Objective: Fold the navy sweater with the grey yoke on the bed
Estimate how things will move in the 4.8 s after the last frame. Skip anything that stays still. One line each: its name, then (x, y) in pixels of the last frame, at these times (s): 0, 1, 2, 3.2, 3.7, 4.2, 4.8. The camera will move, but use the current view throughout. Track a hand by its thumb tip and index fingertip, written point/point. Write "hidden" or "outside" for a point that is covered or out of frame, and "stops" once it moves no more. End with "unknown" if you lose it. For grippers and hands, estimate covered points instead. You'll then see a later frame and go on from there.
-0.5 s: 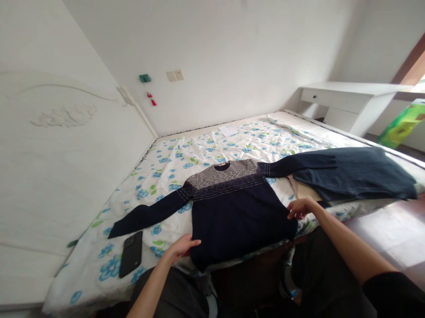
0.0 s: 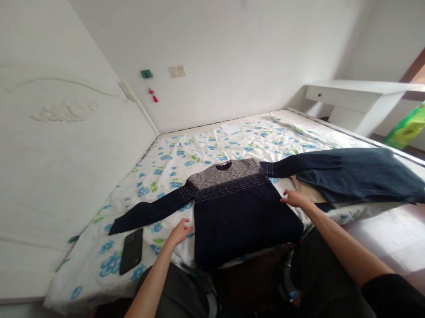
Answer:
navy sweater with grey yoke: (236, 206) (230, 194) (230, 190) hidden (239, 191) (230, 194) (229, 200)
left hand: (196, 226)/(191, 224) (150, 196)/(137, 197) (202, 175)/(198, 173) unknown

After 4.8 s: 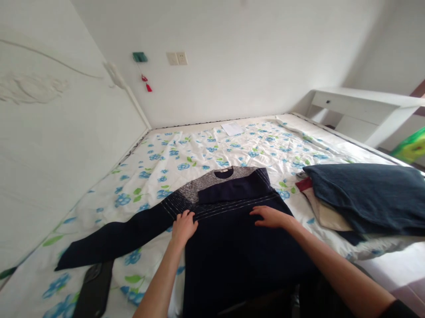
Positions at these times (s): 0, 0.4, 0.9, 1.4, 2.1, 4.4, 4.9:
navy sweater with grey yoke: (236, 225) (237, 221) (238, 221) (238, 221) (239, 220) hidden (238, 213)
left hand: (195, 221)/(194, 214) (201, 213)/(205, 202) (201, 218)/(203, 213) (197, 211)/(198, 209) (203, 209)/(208, 208) (217, 212)/(216, 200) (217, 212)/(217, 200)
right hand: (257, 224)/(250, 214) (270, 200)/(268, 191) (275, 195)/(273, 195) (274, 197)/(275, 197) (278, 195)/(275, 196) unknown

